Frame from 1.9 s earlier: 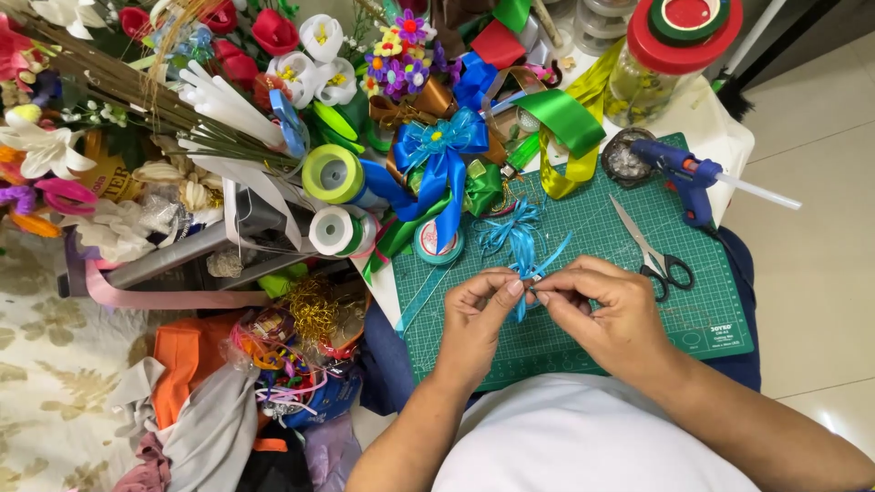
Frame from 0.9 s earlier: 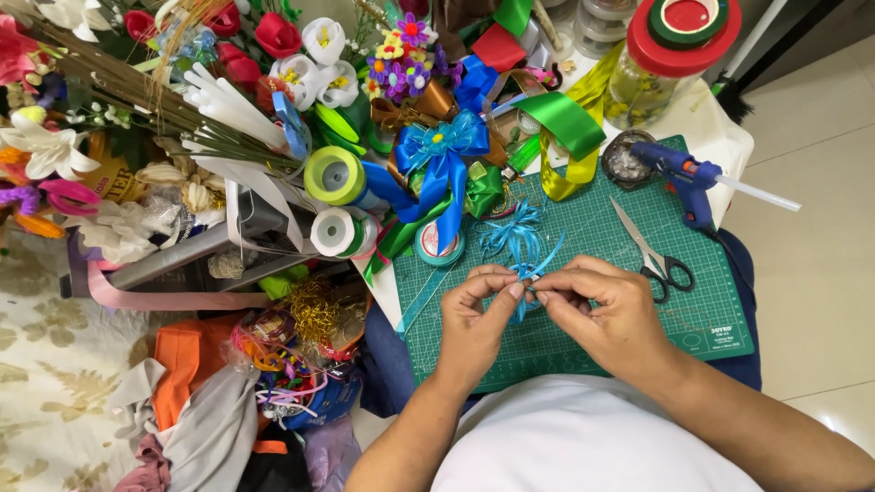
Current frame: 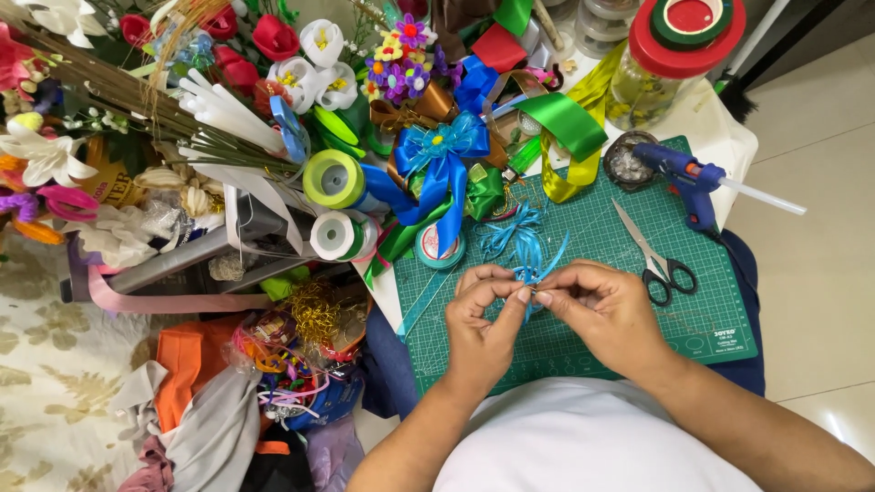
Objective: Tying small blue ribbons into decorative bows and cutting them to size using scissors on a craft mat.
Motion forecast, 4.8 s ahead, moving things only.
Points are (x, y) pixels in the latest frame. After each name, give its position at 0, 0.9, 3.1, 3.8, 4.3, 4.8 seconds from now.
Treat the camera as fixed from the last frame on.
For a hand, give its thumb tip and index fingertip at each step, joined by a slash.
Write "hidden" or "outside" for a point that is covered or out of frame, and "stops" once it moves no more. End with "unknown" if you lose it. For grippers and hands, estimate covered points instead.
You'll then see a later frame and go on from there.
light blue ribbon bow: (532, 277) (545, 267) (375, 201) (369, 201) (485, 231) (517, 240)
thin gold thread: hidden hidden (550, 253) (554, 251) (535, 276) (515, 273)
left hand: (524, 290)/(528, 289) (535, 294)/(541, 292) (372, 218)/(377, 225) (360, 215)/(364, 222) (472, 261)/(483, 274) (508, 272)/(514, 277)
right hand: (543, 290)/(536, 287) (539, 291)/(556, 287) unknown

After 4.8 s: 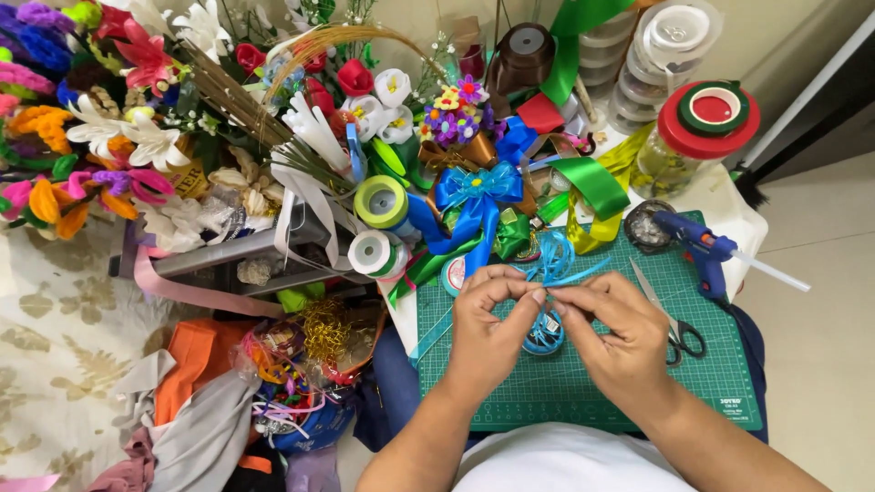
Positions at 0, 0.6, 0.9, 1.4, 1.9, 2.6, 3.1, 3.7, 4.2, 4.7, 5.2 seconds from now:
light blue ribbon bow: (551, 265) (554, 264) (554, 263) (553, 263) (556, 265) (566, 273) (572, 274) (566, 268) stops
thin gold thread: (545, 294) (551, 294) (551, 292) (552, 292) (554, 294) stops
left hand: (539, 293)/(544, 298) (543, 290)/(548, 293) (545, 292)/(548, 291) (546, 292)/(547, 293) (548, 293)/(549, 293) (553, 304)/(555, 306) (557, 299)/(560, 296) (553, 295)/(551, 293) stops
right hand: (559, 303)/(554, 290) (563, 301)/(557, 287) (562, 298)/(558, 287) (559, 297)/(558, 297) (561, 296)/(568, 301) (565, 310)/(567, 299) (565, 308)/(566, 302) (565, 308)/(566, 303) (566, 304)/(566, 309) (566, 305)/(563, 308) (565, 304)/(560, 302)

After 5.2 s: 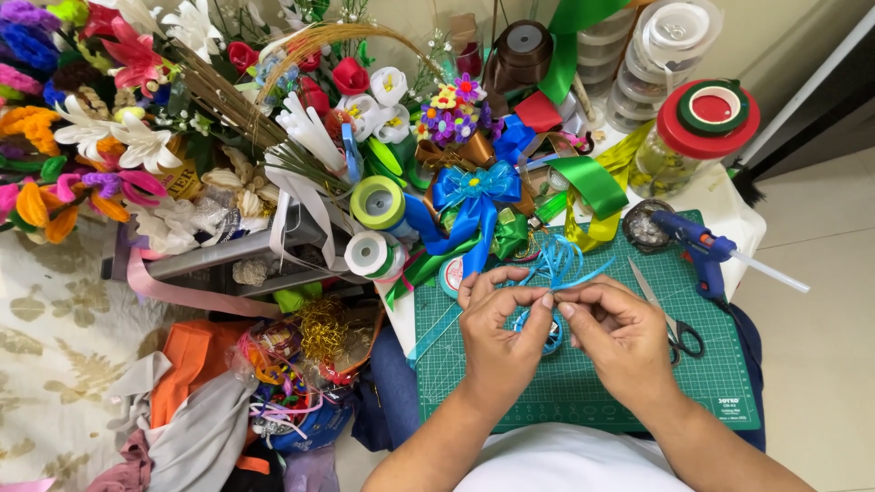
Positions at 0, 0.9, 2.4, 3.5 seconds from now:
right hand: (563, 307)/(558, 305) (561, 309)/(560, 306) (560, 305)/(570, 312) (567, 292)/(565, 282)

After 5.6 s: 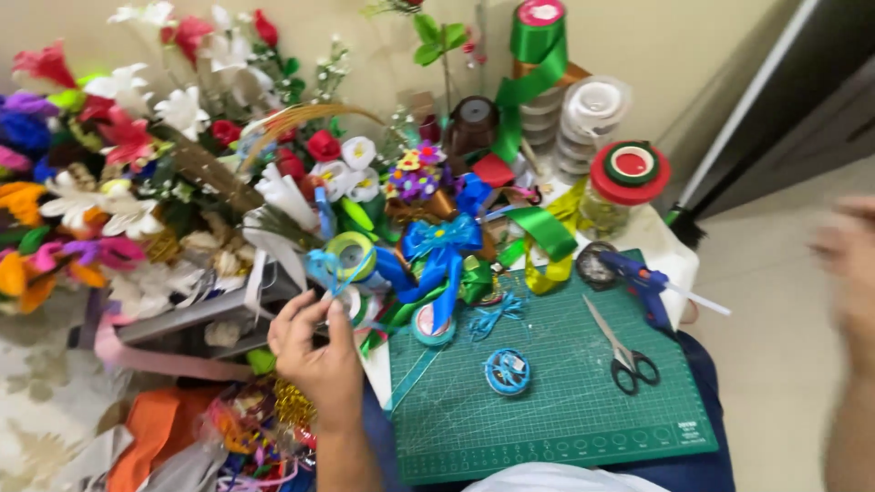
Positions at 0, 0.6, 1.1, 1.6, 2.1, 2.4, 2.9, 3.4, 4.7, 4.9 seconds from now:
light blue ribbon bow: (328, 276) (376, 311) (383, 312) (423, 308) (455, 292) (452, 291) (476, 303) (494, 314) stops
black-handled scissors: (619, 353) (619, 353) (619, 353) (619, 353) (631, 370) (646, 410) (598, 423) (555, 399) (560, 394) (561, 395)
thin gold thread: hidden hidden hidden hidden hidden (540, 340) (555, 331) (584, 340) (594, 341) (595, 341)
left hand: (338, 302)/(336, 303) (381, 337)/(380, 335) (385, 336)/(386, 334) (420, 328)/(419, 330) (451, 313)/(452, 317) (449, 312)/(451, 313) (468, 317)/(467, 314) (484, 329)/(484, 324) stops
right hand: (786, 210)/(787, 198) (657, 170)/(649, 176) (658, 187)/(651, 187) (650, 249)/(671, 249) (648, 396)/(658, 391) (670, 442)/(677, 440) (616, 465)/(609, 457) (572, 436)/(567, 421) (574, 422)/(570, 417) (573, 425)/(573, 416)

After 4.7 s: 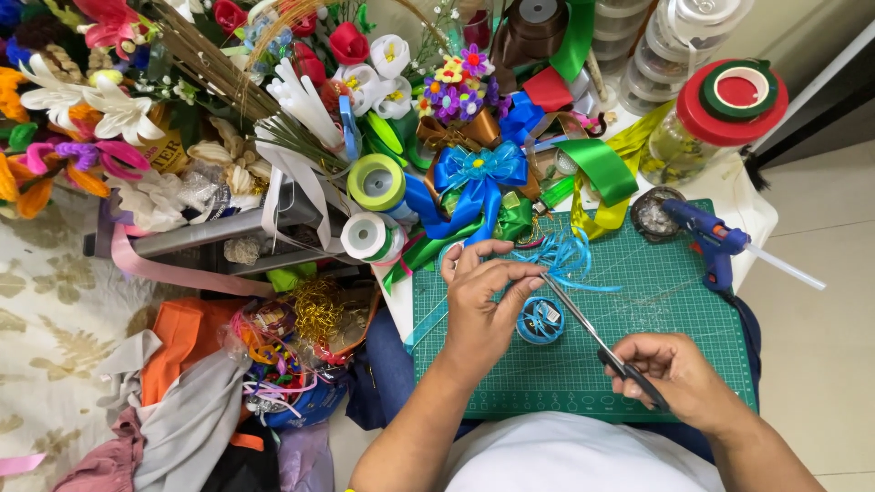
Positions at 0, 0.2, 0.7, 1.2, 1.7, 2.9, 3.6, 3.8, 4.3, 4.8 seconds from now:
light blue ribbon bow: (558, 261) (558, 261) (505, 228) (465, 228) (454, 236) (478, 255) (552, 260) (558, 265) (566, 288) (557, 290)
black-handled scissors: (607, 353) (608, 353) (662, 343) (584, 372) (562, 344) (671, 345) (661, 374) stops
left hand: (542, 281)/(543, 274) (543, 280)/(543, 276) (508, 248)/(509, 241) (471, 238)/(476, 237) (464, 248)/(471, 247) (474, 243)/(477, 245) (537, 276)/(539, 277) (550, 287)/(549, 284) (559, 274)/(566, 282) (566, 275)/(562, 277)
right hand: (615, 380)/(610, 375) (612, 383)/(613, 374) (671, 369)/(677, 368) (608, 398)/(584, 400) (570, 368)/(553, 369) (670, 367)/(685, 354) (583, 286)/(584, 257) (570, 270)/(571, 261) (581, 267)/(578, 260) (584, 267)/(588, 263)

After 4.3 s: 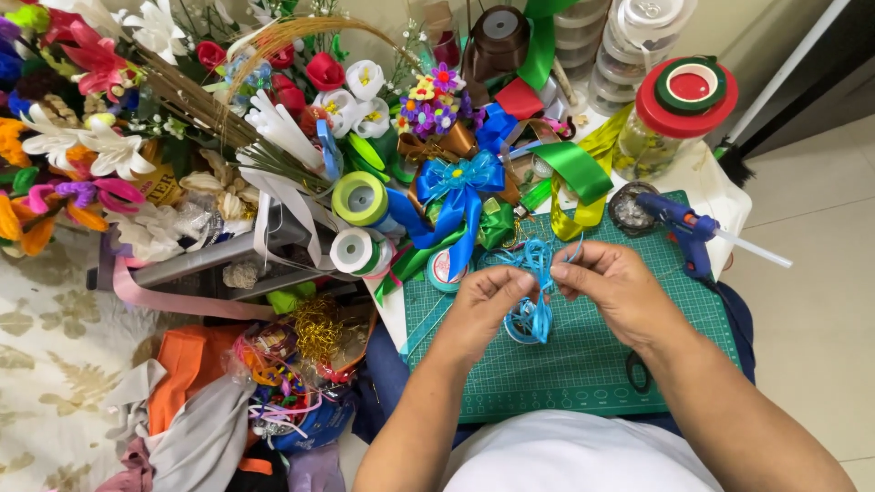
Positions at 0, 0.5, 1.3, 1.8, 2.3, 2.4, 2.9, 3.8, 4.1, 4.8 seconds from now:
light blue ribbon bow: (540, 288) (531, 291) (516, 283) (518, 275) (526, 280) (526, 280) (534, 298) (540, 283) (546, 289) (544, 298)
left hand: (531, 275)/(540, 282) (537, 276)/(534, 278) (534, 287)/(518, 277) (517, 278)/(515, 279) (525, 284)/(527, 279) (522, 284)/(524, 279) (528, 293)/(529, 288) (531, 286)/(525, 272) (482, 271)/(481, 244) (542, 281)/(534, 289)
right hand: (553, 267)/(550, 261) (556, 267)/(560, 263) (564, 282)/(569, 280) (566, 287)/(565, 283) (569, 288)/(570, 285) (564, 294)/(567, 292) (558, 261)/(558, 257) (559, 296)/(558, 290) (560, 299)/(555, 294) (566, 290)/(560, 288)

